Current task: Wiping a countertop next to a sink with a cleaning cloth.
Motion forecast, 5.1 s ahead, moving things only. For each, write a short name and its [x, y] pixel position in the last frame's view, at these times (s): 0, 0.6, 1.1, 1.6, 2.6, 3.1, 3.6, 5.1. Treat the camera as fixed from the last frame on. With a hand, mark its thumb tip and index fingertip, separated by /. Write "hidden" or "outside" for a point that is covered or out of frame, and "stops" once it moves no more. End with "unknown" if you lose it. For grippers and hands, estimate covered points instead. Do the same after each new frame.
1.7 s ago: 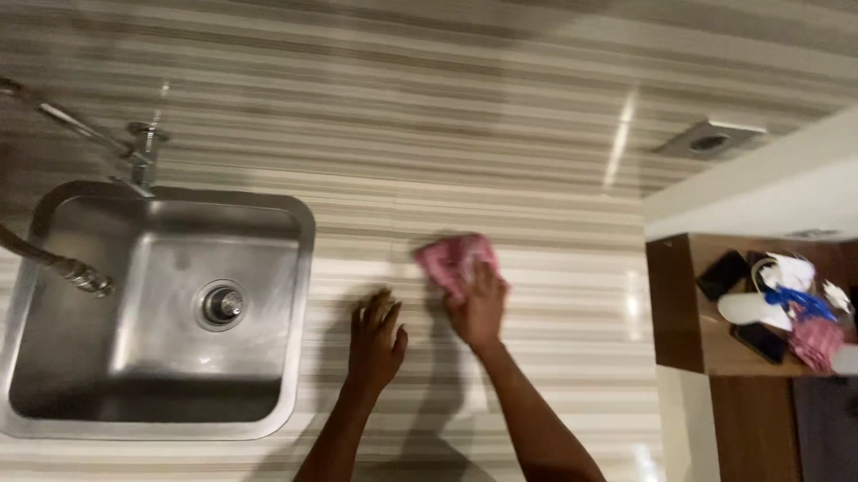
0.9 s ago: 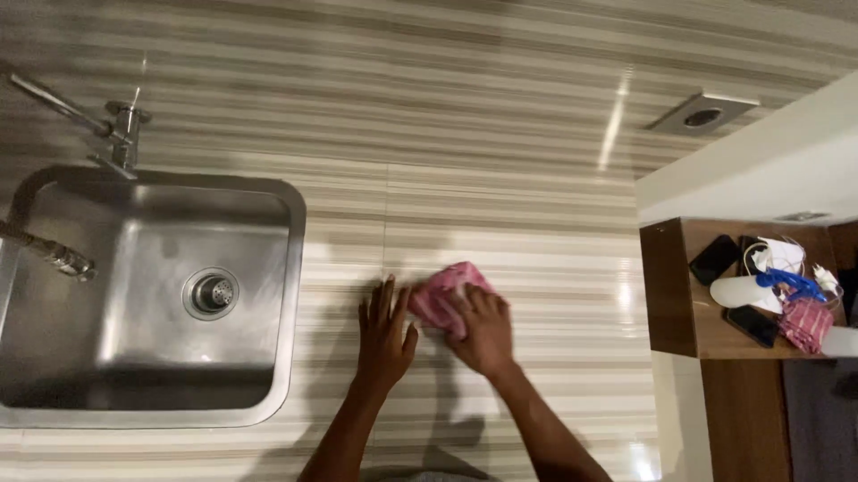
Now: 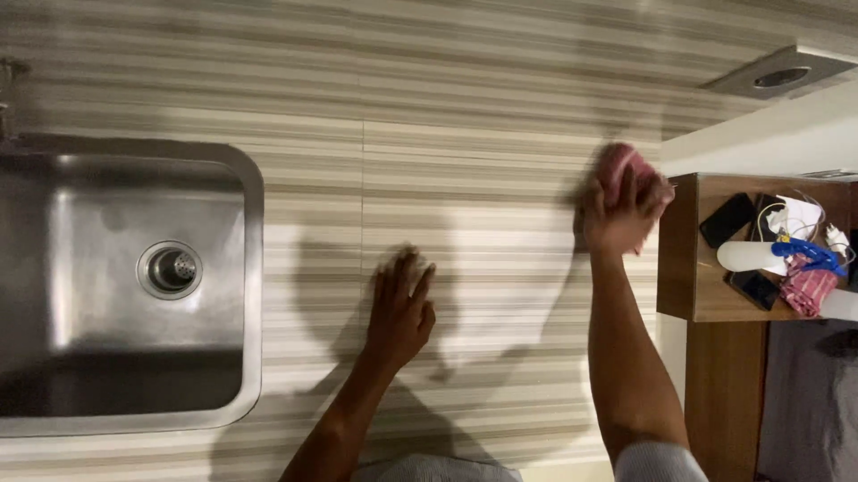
pink striped cleaning cloth: [630, 187] [437, 287] [399, 364] [344, 379] [330, 388] [373, 376] [504, 338] [567, 398]
left hand: [429, 300]/[433, 262] [356, 337]/[354, 306] [335, 383]/[330, 351] [291, 412]/[274, 374] [287, 418]/[277, 378] [315, 418]/[313, 385] [320, 413]/[315, 377] [517, 424]/[511, 386]
right hand: [591, 184]/[623, 164] [433, 319]/[437, 278] [399, 389]/[405, 346] [335, 421]/[326, 386] [310, 435]/[301, 396] [386, 390]/[412, 340] [474, 351]/[505, 323] [545, 415]/[572, 374]

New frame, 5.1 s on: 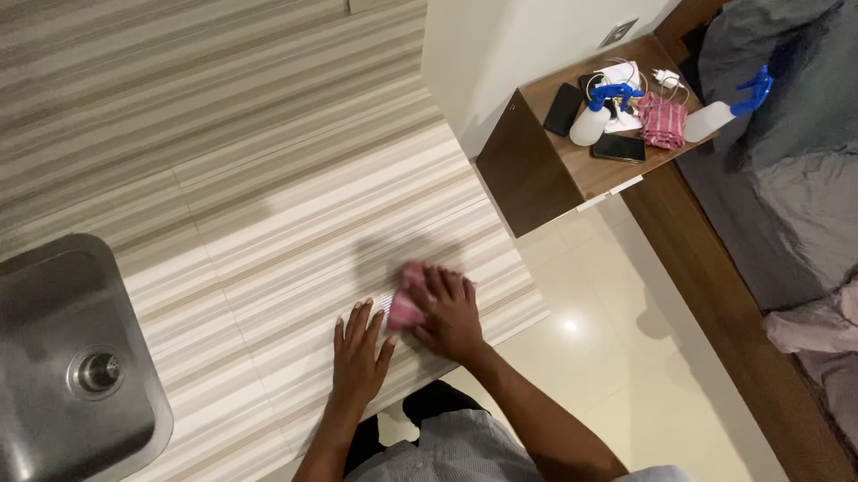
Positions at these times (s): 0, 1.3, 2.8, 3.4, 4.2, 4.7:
pink striped cleaning cloth: [420, 296] [275, 401] [396, 278] [348, 330] [290, 414] [265, 422]
left hand: [393, 337]/[381, 312] [271, 404]/[256, 371] [232, 419]/[233, 400] [210, 436]/[209, 413] [311, 450]/[283, 393] [276, 443]/[238, 403]
right hand: [411, 319]/[411, 275] [257, 436]/[259, 386] [364, 291]/[398, 262] [326, 357]/[355, 326] [300, 457]/[289, 407] [252, 474]/[249, 415]

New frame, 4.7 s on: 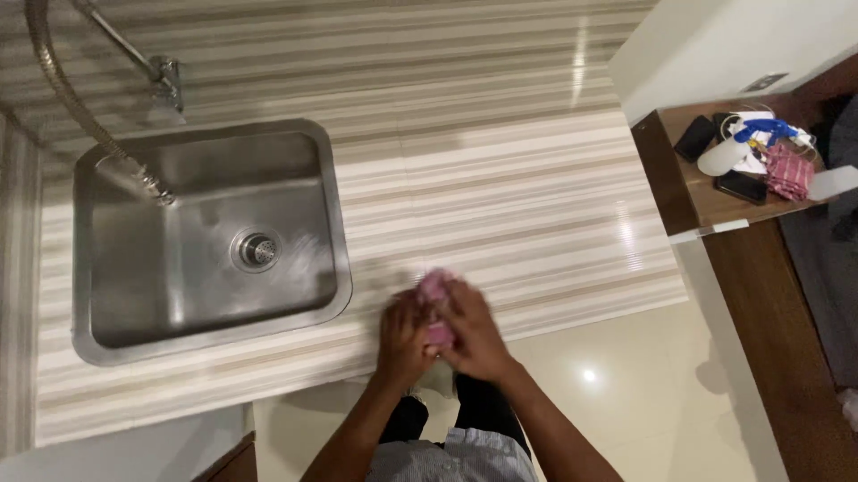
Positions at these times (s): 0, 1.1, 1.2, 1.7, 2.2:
pink striped cleaning cloth: [434, 308] [515, 262] [524, 253] [556, 208] [574, 181]
left hand: [429, 332]/[409, 289] [477, 296]/[474, 269] [485, 288]/[481, 263] [490, 264]/[487, 240] [509, 244]/[503, 218]
right hand: [427, 344]/[430, 296] [491, 292]/[509, 250] [516, 271]/[515, 249] [558, 235]/[560, 201] [567, 201]/[580, 172]

